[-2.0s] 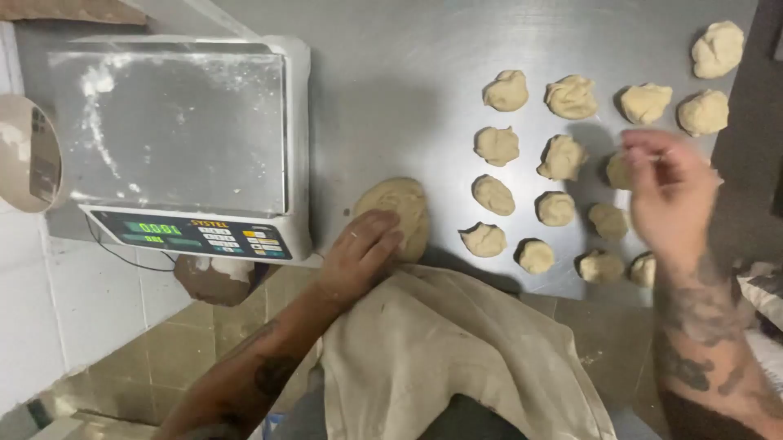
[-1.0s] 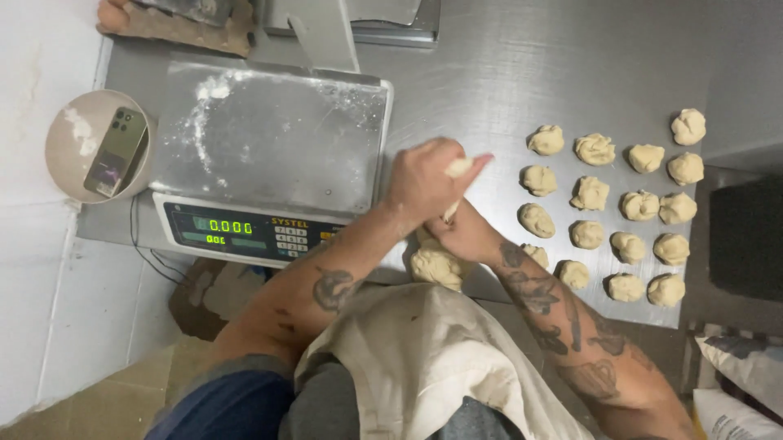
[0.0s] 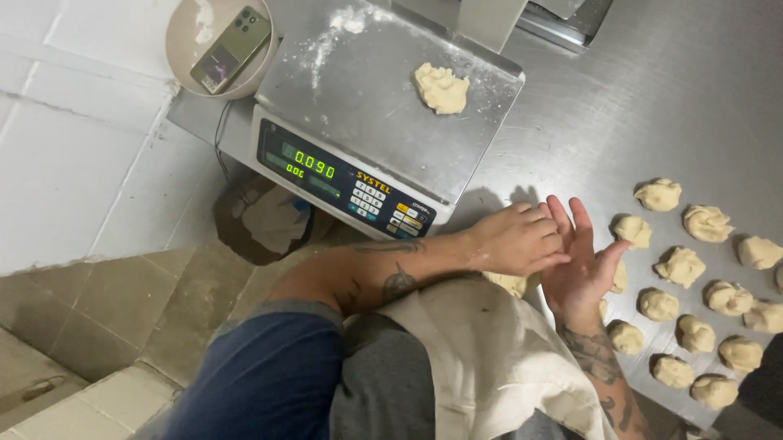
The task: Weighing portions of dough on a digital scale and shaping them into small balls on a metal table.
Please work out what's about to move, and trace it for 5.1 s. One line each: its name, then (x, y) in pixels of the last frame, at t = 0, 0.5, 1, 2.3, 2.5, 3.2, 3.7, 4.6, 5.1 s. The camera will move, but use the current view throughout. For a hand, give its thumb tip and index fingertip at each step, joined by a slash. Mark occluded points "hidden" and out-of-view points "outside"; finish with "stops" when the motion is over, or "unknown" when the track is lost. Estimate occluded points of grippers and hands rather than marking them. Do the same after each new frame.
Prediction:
large lump of dough: (509, 279) (509, 279) (509, 279) (509, 279) (496, 259) (467, 264) (467, 264) (513, 251) (494, 283)
oblong dough portion: (442, 89) (442, 89) (442, 89) (442, 89) (442, 89) (566, 275) outside (775, 205) (775, 205)
left hand: (564, 263)/(551, 245) (528, 120)/(523, 118) (499, 179)/(507, 166) (506, 264)/(504, 234) (489, 243)/(498, 226) (593, 261)/(583, 249) (537, 233)/(533, 221) (552, 271)/(550, 237) (579, 276)/(551, 272)
right hand: (632, 250)/(573, 203) (605, 241)/(557, 199) (456, 205)/(521, 121) (549, 233)/(551, 221) (520, 251)/(533, 225) (566, 269)/(582, 222) outside (613, 400)/(559, 380) (507, 281)/(531, 229)

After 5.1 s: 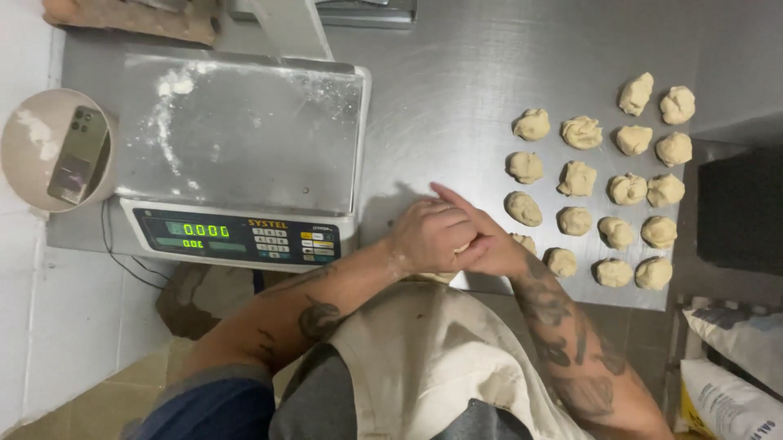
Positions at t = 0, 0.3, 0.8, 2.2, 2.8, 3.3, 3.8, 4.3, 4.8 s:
large lump of dough: (431, 266) (425, 243) (443, 247) (432, 237) stops
rounded dough portion: (461, 248) (383, 123) (304, 111) (304, 111) (304, 111) (304, 111) (372, 149) (640, 118) (588, 85)
left hand: (488, 232)/(467, 238) (409, 117)/(377, 125) (458, 246)/(465, 221) (411, 97)/(400, 118) (440, 246)/(450, 222) (371, 186)/(372, 172) (371, 161)/(353, 135) (436, 188)/(434, 179) (415, 211)/(412, 207)
right hand: (440, 260)/(439, 205) (403, 283)/(398, 281) (506, 208)/(464, 167) (420, 255)/(415, 266) (507, 213)/(457, 185) (477, 218)/(450, 197) (446, 246)/(471, 189) (614, 105)/(615, 112) (595, 108)/(583, 94)

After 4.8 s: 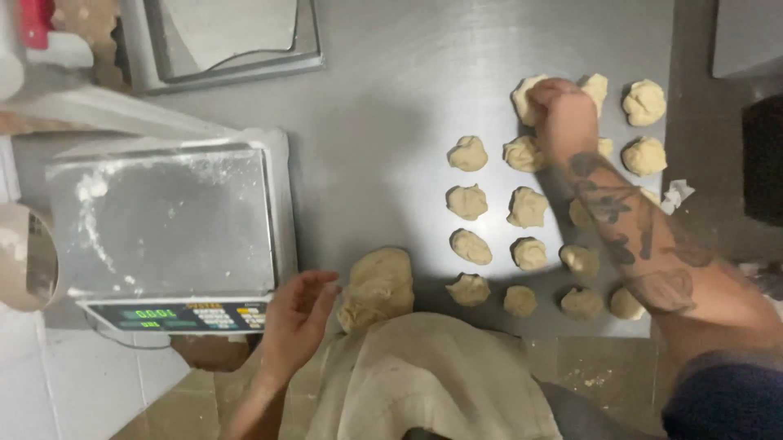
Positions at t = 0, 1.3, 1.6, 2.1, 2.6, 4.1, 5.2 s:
large lump of dough: (378, 288) (359, 318) (364, 318) (354, 308) (371, 313) (197, 418) (197, 418)
dough portion: hidden (320, 250) (324, 257) (192, 207) (138, 230) stops
left hand: (331, 288)/(333, 278) (341, 257)/(333, 241) (340, 272)/(322, 237) (213, 210)/(173, 200) (376, 322)/(376, 291) (189, 319)/(190, 334) (323, 372)/(325, 358)
right hand: (545, 119)/(528, 106) (354, 306)/(381, 251) (358, 306)/(374, 242) (363, 311)/(391, 328) (393, 268)/(391, 243) (223, 358)/(242, 365) (334, 358)/(334, 347)

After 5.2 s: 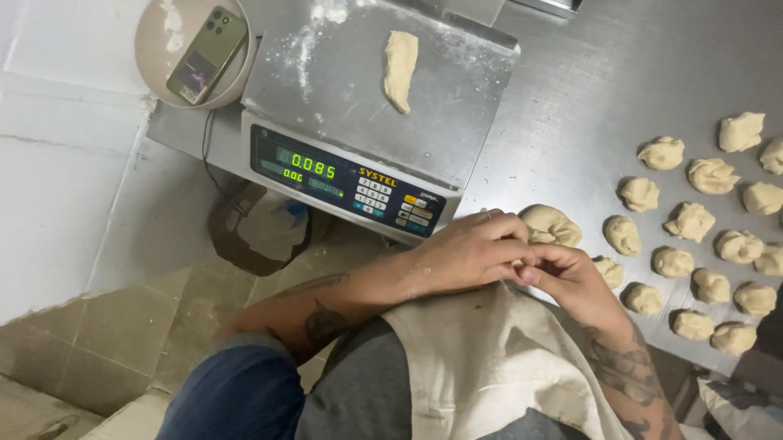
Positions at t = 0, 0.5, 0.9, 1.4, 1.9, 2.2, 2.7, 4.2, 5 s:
large lump of dough: (547, 230) (547, 230) (547, 230) (547, 230) (547, 230) (547, 230) (535, 241) (563, 232) (560, 237)
dough portion: (399, 70) (399, 70) (423, 91) (439, 183) (406, 81) (390, 79) (390, 79) (675, 105) (684, 106)
left hand: (523, 275)/(535, 261) (460, 132)/(455, 114) (427, 105)/(422, 99) (459, 182)/(455, 173) (409, 185)/(403, 183) (487, 228)/(477, 193) (503, 248)/(502, 225) (512, 220)/(503, 207) (547, 228)/(530, 231)
right hand: (515, 271)/(510, 263) (547, 239)/(547, 219) (524, 210)/(531, 183) (431, 194)/(418, 184) (419, 148)/(402, 100) (487, 210)/(478, 201) (570, 228)/(566, 208) (671, 111)/(696, 72) (515, 272)/(547, 200)

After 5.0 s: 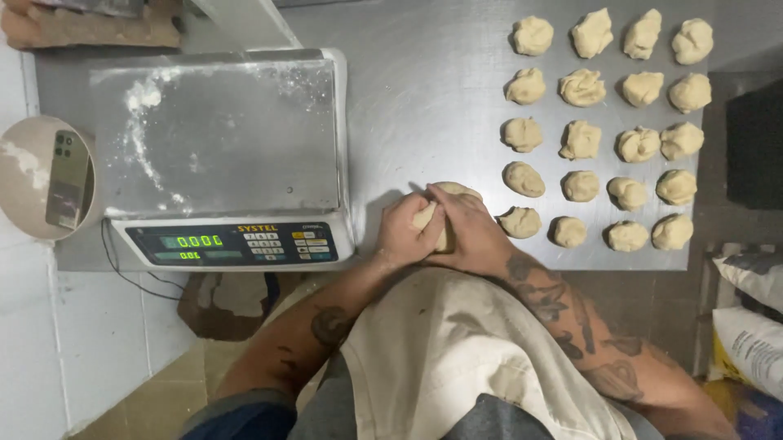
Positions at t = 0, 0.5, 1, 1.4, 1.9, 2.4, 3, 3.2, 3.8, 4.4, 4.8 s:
large lump of dough: (443, 218) (437, 244) (421, 261) (412, 237) (396, 241) (350, 262) (350, 262) (350, 262) (350, 262) (350, 262) (378, 242)
teardrop-shaped dough portion: hidden (419, 205) (440, 203) (402, 163) (259, 149) (245, 139) (253, 141) (317, 169) (280, 154) (242, 138) (242, 138)
left hand: (441, 208)/(429, 217) (435, 209)/(446, 192) (461, 205)/(441, 203) (419, 156)/(402, 155) (260, 149)/(242, 126) (444, 225)/(430, 207) (237, 129)/(215, 130) (326, 173)/(316, 157) (267, 186)/(249, 213) (326, 251)/(347, 225) (382, 255)/(391, 247)
right hand: (429, 261)/(428, 183) (436, 235)/(440, 226) (411, 236)/(423, 168) (393, 212)/(383, 203) (399, 221)/(391, 210) (473, 177)/(428, 163) (471, 190)/(425, 188) (358, 245)/(371, 155) (290, 278)/(307, 278) (388, 205)/(374, 194) (426, 225)/(415, 212)

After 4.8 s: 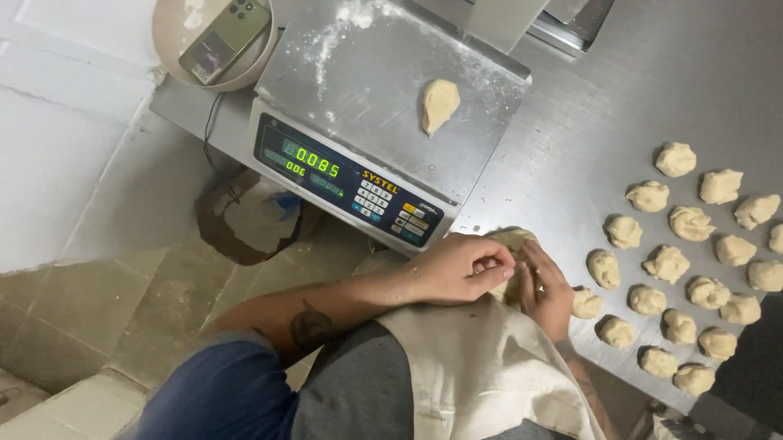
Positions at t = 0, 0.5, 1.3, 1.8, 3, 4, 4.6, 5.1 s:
teardrop-shaped dough portion: (439, 104) (437, 100) (445, 149) (411, 96) (480, 227) (453, 135) (455, 129) (669, 264)
left hand: (508, 272)/(511, 269) (438, 127)/(418, 112) (396, 198)/(386, 188) (484, 269)/(479, 234) (492, 223)/(490, 209) (486, 257)/(492, 240) (452, 145)/(444, 110) (625, 240)/(635, 234)
right hand: (522, 264)/(520, 248) (511, 273)/(534, 236) (431, 170)/(435, 119) (515, 251)/(522, 239) (457, 243)/(481, 158) (519, 247)/(520, 236) (555, 277)/(562, 255) (651, 241)/(635, 215)

